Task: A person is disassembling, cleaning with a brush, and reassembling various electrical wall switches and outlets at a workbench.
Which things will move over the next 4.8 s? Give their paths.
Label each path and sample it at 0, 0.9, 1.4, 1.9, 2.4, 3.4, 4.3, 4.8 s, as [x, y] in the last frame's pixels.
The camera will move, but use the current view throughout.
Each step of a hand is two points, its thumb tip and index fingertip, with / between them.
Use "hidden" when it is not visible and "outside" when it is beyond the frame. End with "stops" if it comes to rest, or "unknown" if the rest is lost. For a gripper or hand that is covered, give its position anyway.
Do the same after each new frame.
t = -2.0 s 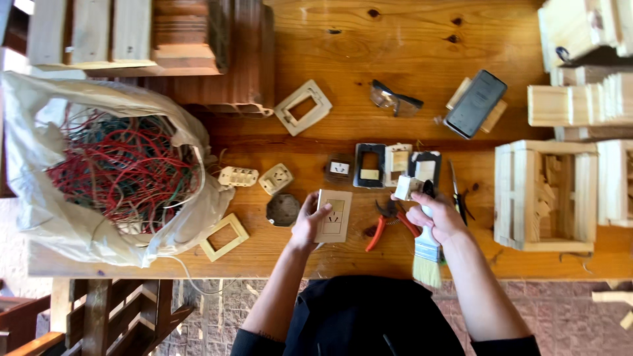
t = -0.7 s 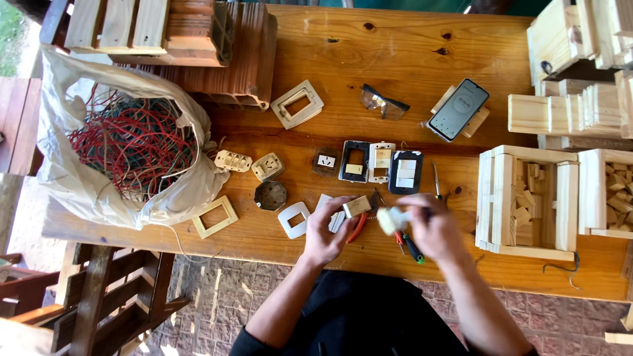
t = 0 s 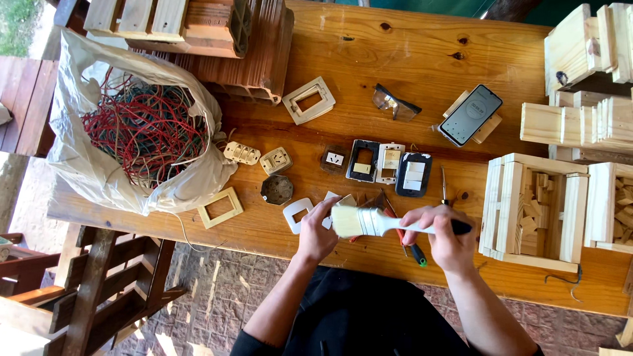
small white switch module: hidden [357, 201] [357, 198] [353, 199] [350, 201] [353, 205] [362, 204] [359, 167]
paintbrush with white and black handle: [388, 223] [420, 201] [399, 221] [400, 221] [412, 223] [406, 226] [404, 242] [399, 242]
left hand: [340, 216]/[340, 197] [355, 212]/[350, 195] [355, 201]/[351, 197] [359, 206]/[356, 199] [352, 204]/[358, 199] [351, 206]/[359, 202] [365, 211]/[363, 198] [352, 177]/[353, 161]
right hand: [439, 215]/[419, 231] [443, 214]/[434, 227] [422, 242]/[419, 249] [437, 247]/[425, 252] [464, 229]/[450, 243] [457, 256]/[438, 262] [455, 242]/[439, 255] [426, 212]/[418, 223]

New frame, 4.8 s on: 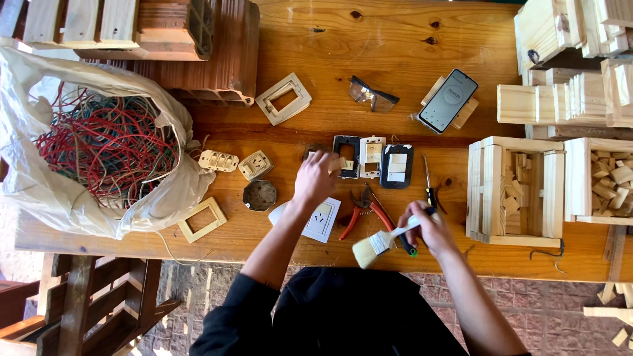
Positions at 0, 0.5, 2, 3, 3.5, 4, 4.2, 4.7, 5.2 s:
small white switch module: [343, 163] [338, 152] [364, 181] [350, 205] [363, 207] [361, 205] [357, 202] stops
black switch frame: [346, 157] [346, 157] [361, 189] [350, 217] [360, 219] [359, 214] [356, 212] [360, 206] [359, 212]
left hand: [337, 174]/[336, 158] [336, 158]/[336, 146] [360, 186]/[361, 185] [348, 213]/[344, 201] [356, 217]/[355, 196] [353, 214]/[354, 190] [351, 212]/[353, 188] [352, 211]/[343, 199] [354, 206]/[345, 200]
right hand: [414, 204]/[407, 215] [382, 159]/[390, 157] [368, 145]/[368, 169] [353, 220]/[352, 205] [365, 216]/[363, 203] [365, 212]/[362, 199] [369, 206]/[367, 198] [371, 207]/[376, 202] [368, 201]/[373, 202]

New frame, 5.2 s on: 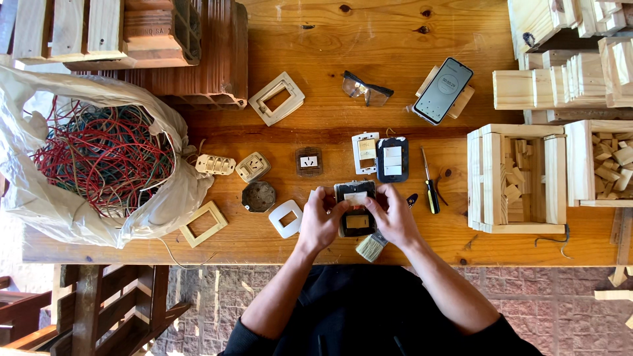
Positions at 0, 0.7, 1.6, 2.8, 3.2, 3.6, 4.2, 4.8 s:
small white switch module: [355, 198] [356, 189] [349, 185] [344, 179] [347, 173] [340, 176] [335, 163] [330, 154]
black switch frame: [356, 209] [356, 204] [349, 194] [343, 186] [347, 182] [340, 184] [336, 173] [329, 165]
left hand: [351, 203]/[342, 198] [347, 191]/[338, 190] [345, 187]/[335, 181] [318, 180]/[351, 175] [321, 179]/[358, 175] [312, 176]/[346, 173] [310, 165]/[344, 167] [307, 158]/[335, 155]
right hand: [365, 198]/[370, 198] [362, 184]/[363, 190] [359, 190]/[364, 183] [345, 208]/[334, 189] [349, 198]/[334, 176] [358, 203]/[348, 180] [356, 209]/[348, 190] [352, 212]/[340, 195]

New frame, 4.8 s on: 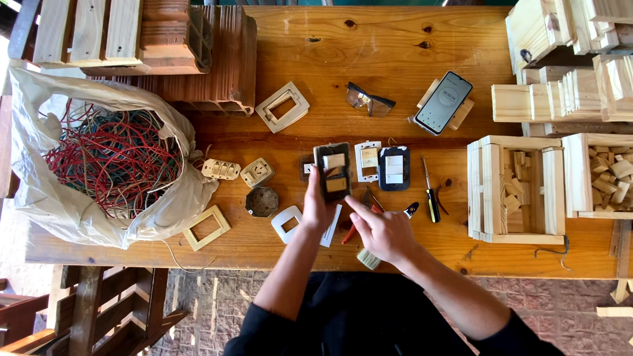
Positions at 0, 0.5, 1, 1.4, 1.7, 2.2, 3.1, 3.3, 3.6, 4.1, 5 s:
white outlet plate with switch: [330, 223] [330, 223] [330, 223] [330, 223] [318, 217] [319, 213] [329, 201] [333, 198] [333, 200] [330, 194] [311, 212]
paintbrush with white and black handle: [379, 248] [379, 248] [387, 235] [377, 233] [370, 233] [333, 224] [355, 211] [348, 223] [364, 200] [368, 206] [391, 231]
left hand: [312, 163]/[339, 161] [336, 159]/[330, 172] [318, 198]/[308, 200] [340, 241]/[304, 216] [323, 241]/[296, 209] [320, 239]/[301, 203] [335, 227]/[308, 191] [325, 223]/[311, 192] [331, 231]/[307, 190] [333, 220]/[307, 185] [330, 228]/[295, 215]
right hand: [355, 217]/[344, 200] [381, 223]/[378, 221] [395, 223]/[412, 217] [384, 210]/[401, 206] [385, 208]/[388, 210] [363, 219]/[359, 221] [385, 197]/[377, 199] [380, 207]/[371, 212] [386, 200]/[381, 201] [381, 209]/[377, 210] [412, 206]/[408, 213]

